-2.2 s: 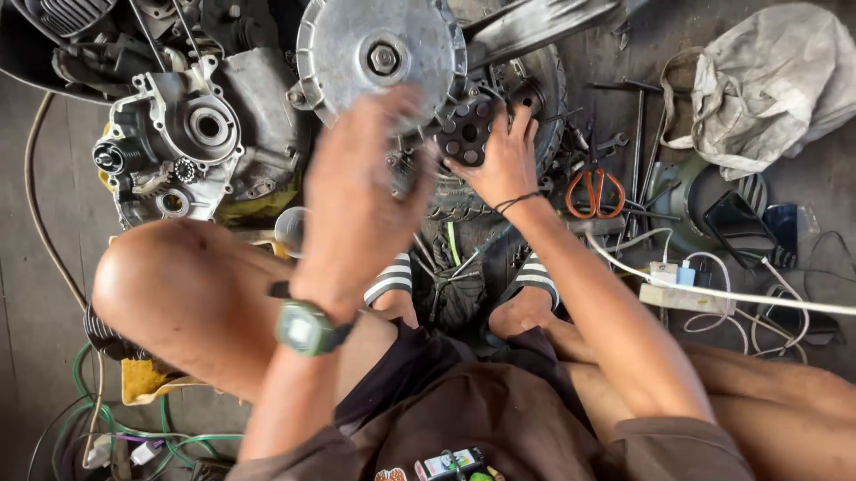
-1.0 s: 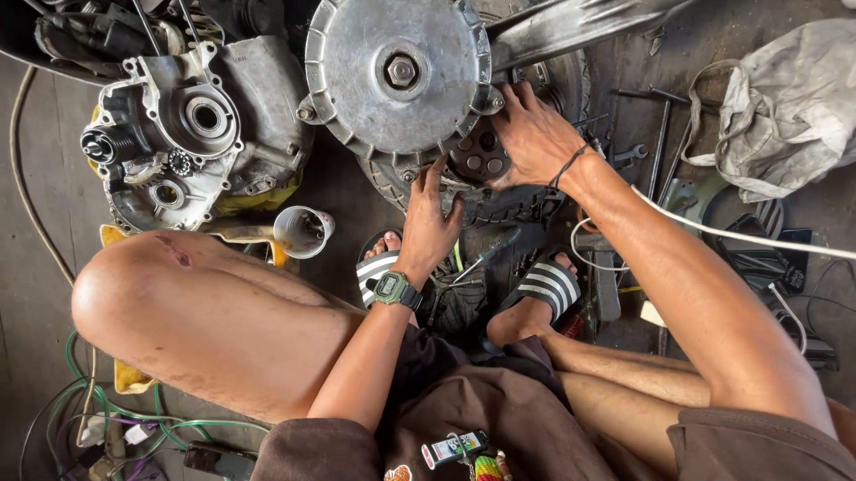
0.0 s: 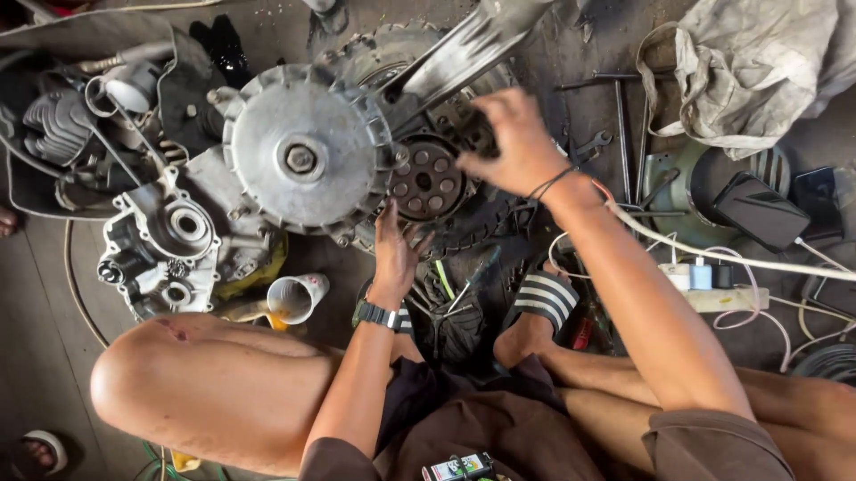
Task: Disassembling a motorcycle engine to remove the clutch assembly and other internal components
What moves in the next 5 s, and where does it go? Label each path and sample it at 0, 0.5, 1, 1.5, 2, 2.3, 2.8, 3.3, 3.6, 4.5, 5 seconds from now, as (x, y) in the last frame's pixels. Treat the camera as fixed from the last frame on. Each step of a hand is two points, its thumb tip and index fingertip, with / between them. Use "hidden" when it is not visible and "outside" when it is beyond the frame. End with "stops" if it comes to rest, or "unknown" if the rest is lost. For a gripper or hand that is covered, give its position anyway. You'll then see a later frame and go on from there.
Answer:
engine assembly with finned brake drum and swing arm: (368, 154) (386, 129) (383, 99) (374, 95) (374, 110) (383, 118) stops
left hand: (391, 196)/(392, 203) (374, 172)/(400, 179) (354, 180)/(385, 189) (363, 166)/(383, 181) (368, 179)/(386, 181) (372, 174)/(386, 181) (395, 198)/(377, 193) (444, 219)/(425, 129) (442, 223)/(433, 136) (450, 214)/(442, 138) (445, 201)/(426, 131)
right hand: (467, 158)/(481, 102) (477, 146)/(473, 120) (492, 149)/(495, 127) (491, 143)/(492, 120) (499, 142)/(502, 122) (503, 144)/(508, 125) (506, 151)/(509, 128) (501, 190)/(506, 125) (492, 179)/(504, 136) (498, 163)/(502, 128) (497, 160)/(500, 117)

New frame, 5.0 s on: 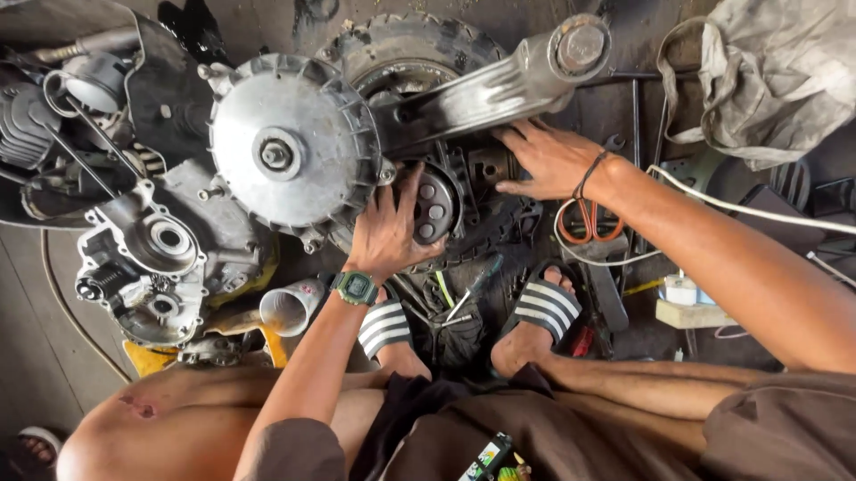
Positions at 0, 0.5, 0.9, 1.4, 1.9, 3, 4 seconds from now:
left hand: (444, 227)/(422, 158) (448, 218)/(405, 156) (440, 245)/(401, 167) (423, 261)/(399, 185) (444, 241)/(420, 164) (438, 231)/(415, 162) (438, 245)/(395, 180)
right hand: (500, 183)/(505, 133) (484, 168)/(493, 120) (440, 245)/(451, 170) (482, 239)/(488, 179) (717, 266)/(757, 250) (620, 305)/(630, 292) (568, 376)/(569, 367)

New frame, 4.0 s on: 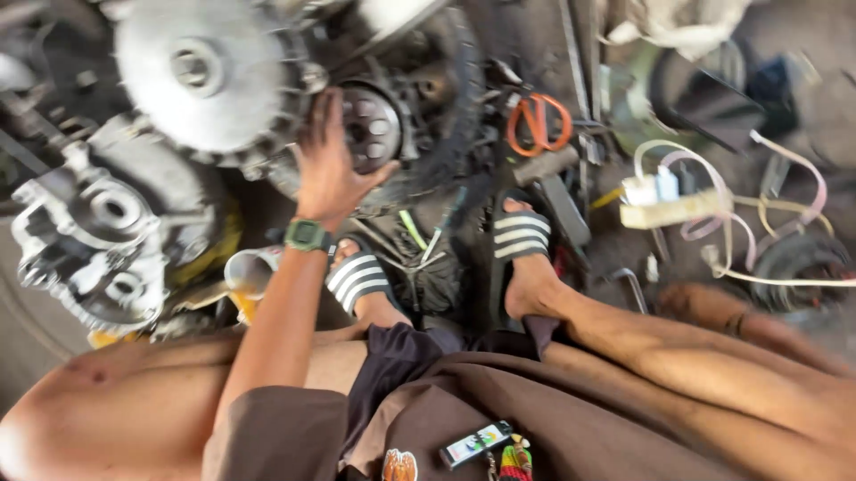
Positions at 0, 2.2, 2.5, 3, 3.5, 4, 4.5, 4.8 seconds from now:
silver crankcase half: (110, 224) (110, 224) (171, 245) (166, 257) stops
small steel gear: (138, 268) (138, 268) (138, 268) (138, 268) (138, 268) (170, 286) stops
L-shaped socket wrench: (633, 286) hidden (569, 241) (442, 275) (408, 275) (422, 270) (387, 287) (382, 292)
left hand: (395, 166)/(336, 95) (94, 322)/(37, 339) (111, 300)/(81, 307) (107, 313)/(72, 323) (149, 319)/(97, 309) (161, 316)/(130, 297) (168, 307)/(132, 288) (165, 306)/(134, 300)

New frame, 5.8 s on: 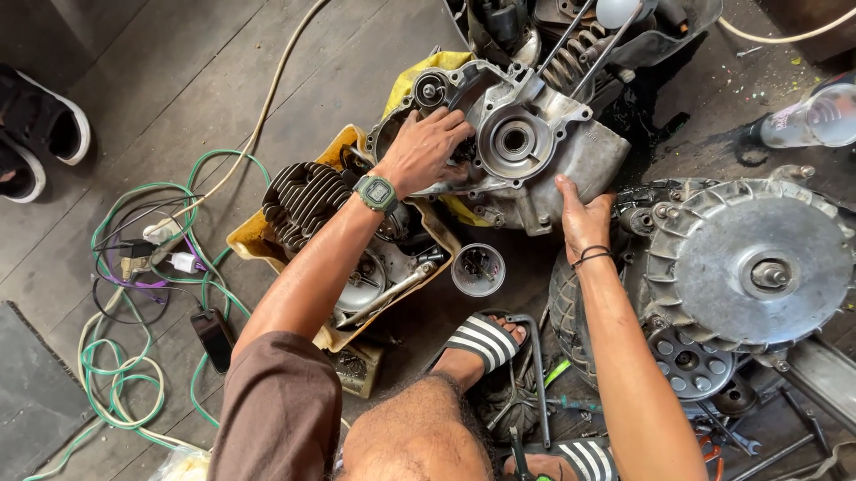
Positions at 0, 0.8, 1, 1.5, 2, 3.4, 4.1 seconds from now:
small steel gear: (463, 148) (463, 146) (460, 149) (459, 148) (461, 149) (466, 148) (431, 152)
left hand: (471, 175)/(465, 134) (471, 162)/(464, 143) (467, 159)/(462, 144) (464, 160)/(461, 143) (457, 159)/(456, 142) (466, 148)/(461, 134) (433, 164)/(433, 149)

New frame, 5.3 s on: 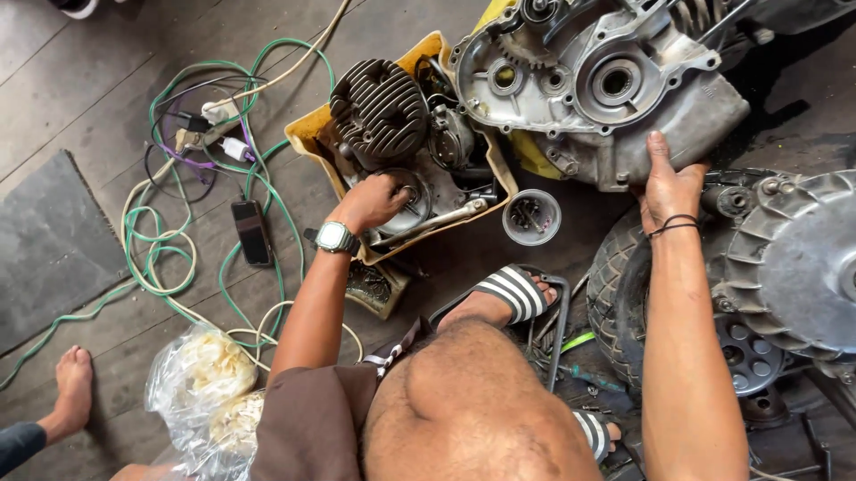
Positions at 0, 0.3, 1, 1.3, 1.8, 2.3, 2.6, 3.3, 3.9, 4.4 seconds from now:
silver crankcase half: (602, 96) (599, 97) (602, 102) (592, 107) (606, 84) outside outside outside outside outside
small steel gear: (405, 195) (395, 208) (387, 205) (398, 206) (421, 206) stops
left hand: (402, 195)/(392, 198) (393, 206)/(381, 205) (388, 210)/(379, 194) (455, 131)/(453, 123) (514, 27)/(499, 24) outside outside/(466, 8) outside outside outside
right hand: (658, 138)/(676, 143) (656, 136)/(670, 147) (659, 139)/(686, 148) (671, 142)/(680, 156) (676, 128)/(677, 140) outside outside outside outside (645, 84)/(642, 68)

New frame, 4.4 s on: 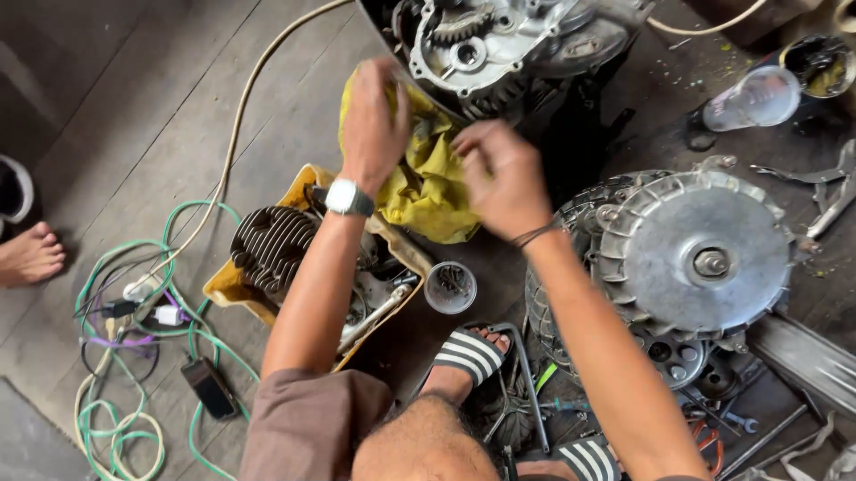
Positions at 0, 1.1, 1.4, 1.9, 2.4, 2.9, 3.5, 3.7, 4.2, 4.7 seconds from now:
yellow cloth tool bag: (421, 167) (447, 208) (447, 188) (443, 207) (450, 227) (427, 226) (428, 210) (425, 212) (428, 192) (437, 196)
plastic cup of bolts: (451, 287) (451, 287) (451, 287) (442, 301) (421, 352) (373, 366) stops
left hand: (404, 96)/(399, 79) (433, 260)/(418, 266) (411, 227)/(414, 193) (393, 240)/(389, 178) (373, 191)/(382, 143) (403, 252)/(408, 230) (364, 226)/(363, 229) (375, 223)/(377, 226) (404, 204)/(408, 184) (402, 207)/(407, 181)
right hand: (482, 157)/(473, 146) (496, 293)/(506, 298) (459, 274)/(460, 261) (453, 319)/(460, 311) (434, 356)/(427, 338) (413, 358)/(423, 349) (472, 232)/(492, 180) (469, 226)/(475, 198) (457, 220)/(464, 207) (456, 206)/(466, 205)

